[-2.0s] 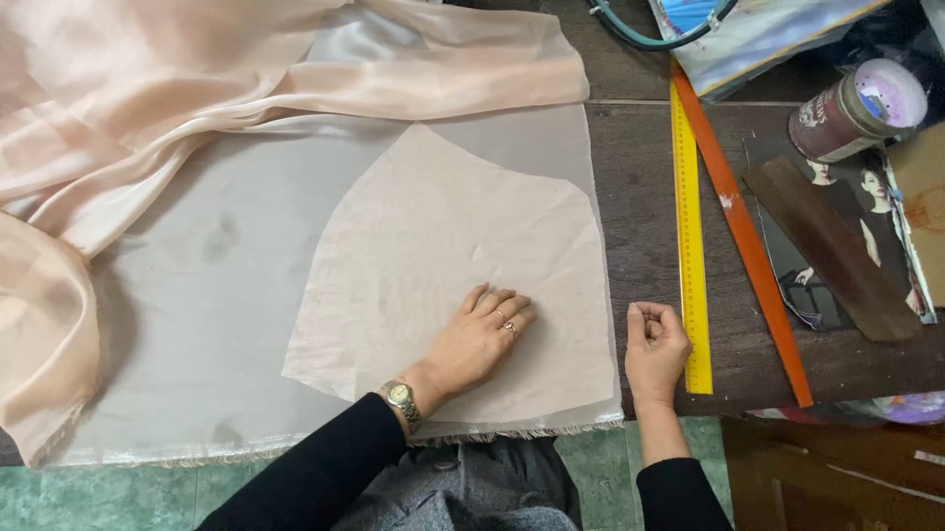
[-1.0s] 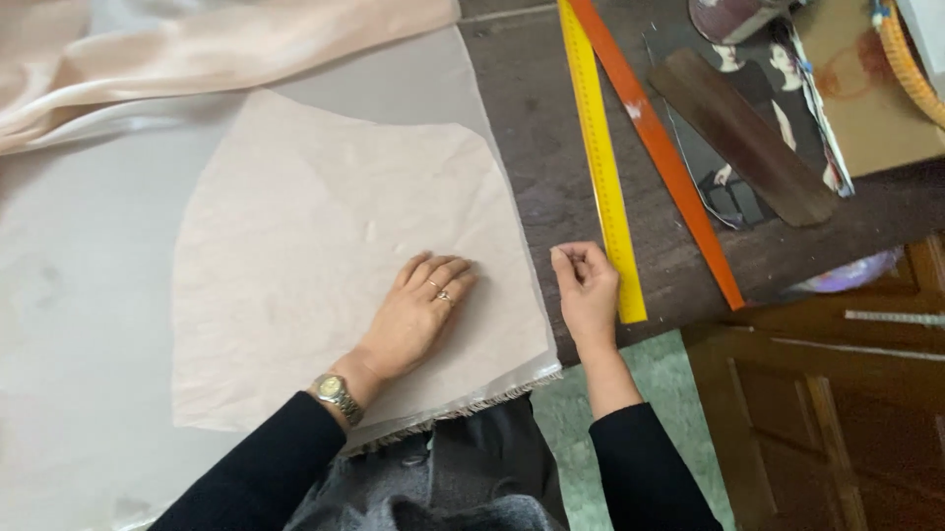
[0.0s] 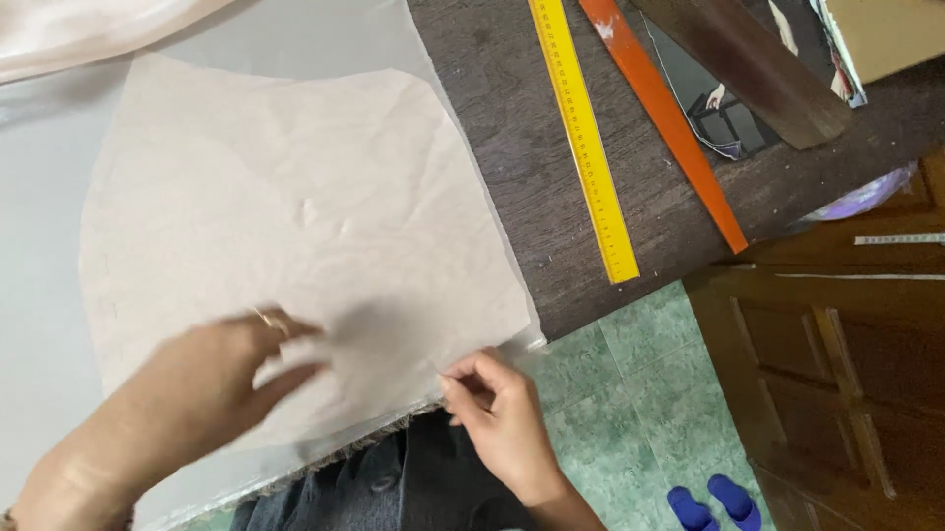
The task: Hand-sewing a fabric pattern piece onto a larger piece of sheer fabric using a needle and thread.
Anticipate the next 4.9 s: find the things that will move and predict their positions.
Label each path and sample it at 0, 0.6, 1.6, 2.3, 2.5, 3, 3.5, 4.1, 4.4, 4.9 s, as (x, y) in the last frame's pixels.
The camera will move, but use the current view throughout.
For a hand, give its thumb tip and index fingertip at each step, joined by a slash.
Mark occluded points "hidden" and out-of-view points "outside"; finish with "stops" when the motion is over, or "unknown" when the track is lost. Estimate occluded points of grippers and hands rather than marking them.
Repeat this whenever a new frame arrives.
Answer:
sewing needle with white thread: (437, 370) (519, 315) (505, 328) (508, 332) (510, 332) (503, 336) (487, 349) (497, 340) (497, 339) (508, 332)
left hand: (328, 371)/(325, 340) (457, 323)/(473, 297) (466, 362)/(497, 313) (463, 364)/(492, 317) (456, 343)/(476, 299) (461, 354)/(484, 314) (445, 346)/(463, 308) (461, 363)/(491, 324) stops
right hand: (441, 384)/(444, 388) (527, 322)/(525, 320) (510, 346)/(508, 338) (515, 348)/(512, 339) (518, 349)/(516, 342) (509, 351)/(506, 347) (493, 363)/(491, 357) (503, 352)/(502, 350) (504, 353)/(501, 352) (514, 343)/(514, 343)

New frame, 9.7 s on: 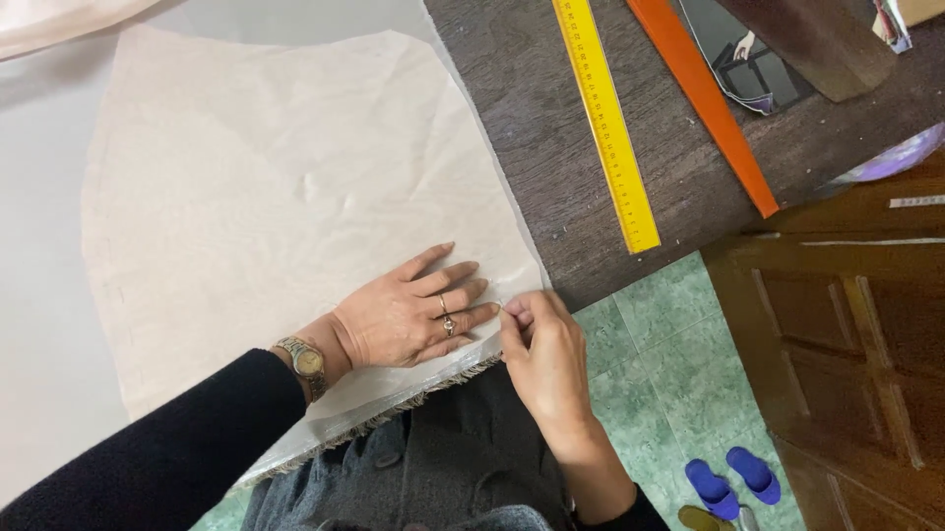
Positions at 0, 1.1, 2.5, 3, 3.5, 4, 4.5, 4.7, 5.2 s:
sewing needle with white thread: (501, 305) (493, 275) (478, 259) (499, 243) (514, 206) (509, 216) (748, 65) (525, 202) (497, 227)
right hand: (508, 317)/(511, 316) (496, 277)/(500, 272) (478, 257)/(483, 258) (503, 228)/(500, 227) (521, 210)/(517, 206) (513, 219)/(507, 219) (758, 52)/(760, 61) (547, 217)/(521, 211) (503, 274)/(504, 260)

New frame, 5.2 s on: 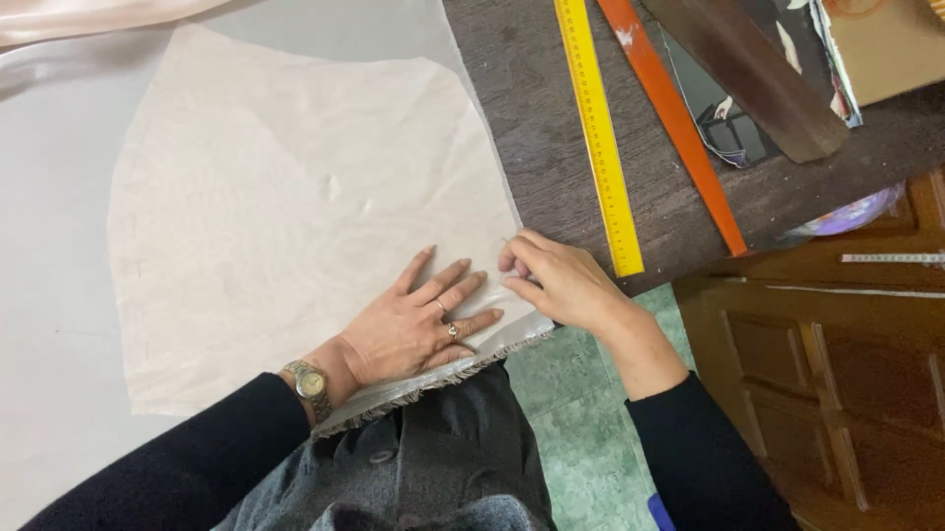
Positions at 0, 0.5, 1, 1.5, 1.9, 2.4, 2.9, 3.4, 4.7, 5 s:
sewing needle with white thread: (505, 243) (530, 228) (639, 154) (504, 249) (533, 231) (578, 186) (620, 155) (633, 144) (668, 127) (681, 121)
right hand: (507, 286)/(509, 274) (540, 237)/(539, 233) (647, 156)/(654, 157) (512, 289)/(510, 279) (541, 239)/(540, 235) (585, 189)/(591, 188) (626, 158)/(630, 160) (640, 148)/(647, 151) (673, 129)/(680, 137) (689, 125)/(692, 133)

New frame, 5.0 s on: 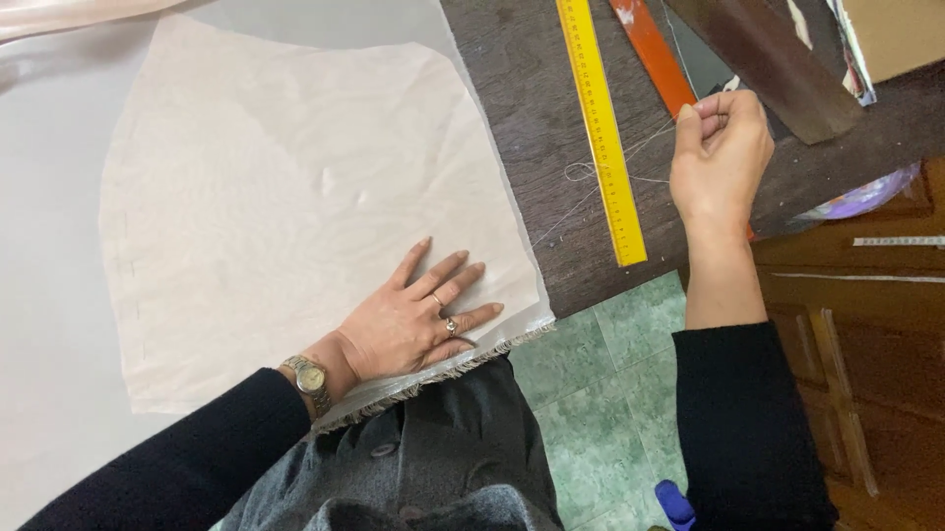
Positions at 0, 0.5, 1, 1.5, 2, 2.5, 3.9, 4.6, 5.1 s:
sewing needle with white thread: (685, 105) (698, 95) (705, 86) (677, 118) (537, 263) (508, 289) (499, 290) (498, 289) (494, 283)
left hand: (471, 351)/(503, 308) (472, 351)/(502, 309) (472, 352)/(501, 310) (495, 363)/(527, 304) (455, 315)/(473, 272) (472, 323)/(492, 290) stops
right hand: (693, 108)/(696, 116) (706, 98)/(711, 105) (711, 92)/(717, 96) (700, 132)/(664, 134) (542, 273)/(541, 270) (512, 297)/(511, 293) (502, 300)/(503, 300) (502, 299)/(503, 294) (497, 290)/(498, 288)

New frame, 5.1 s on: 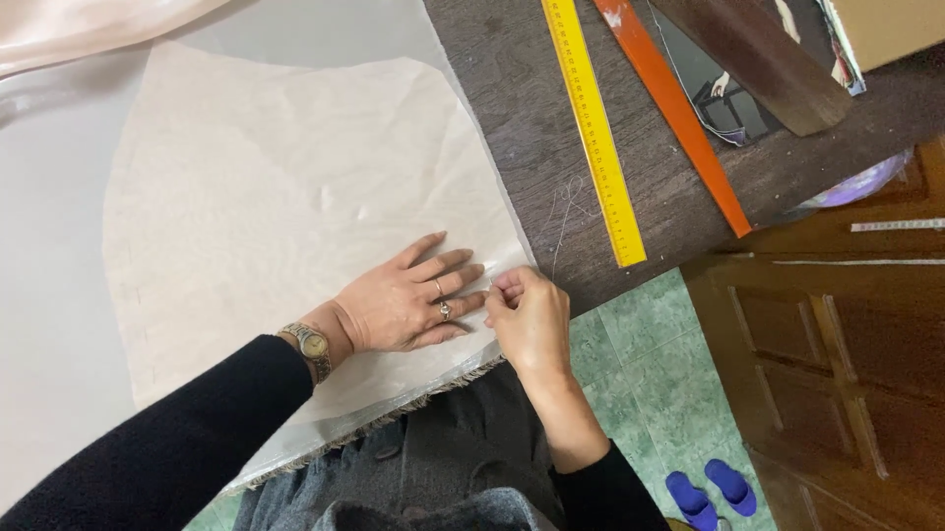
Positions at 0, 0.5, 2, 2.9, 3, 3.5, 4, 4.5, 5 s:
sewing needle with white thread: (489, 289) (492, 287) (481, 254) (555, 115) (582, 86) (522, 157) (481, 215) (525, 143) (584, 69)
right hand: (492, 295)/(492, 294) (495, 297)/(497, 292) (484, 257)/(489, 256) (554, 121)/(539, 128) (591, 79)/(579, 83) (559, 160)/(530, 162) (498, 253)/(502, 250) (529, 144)/(538, 143) (589, 67)/(597, 68)

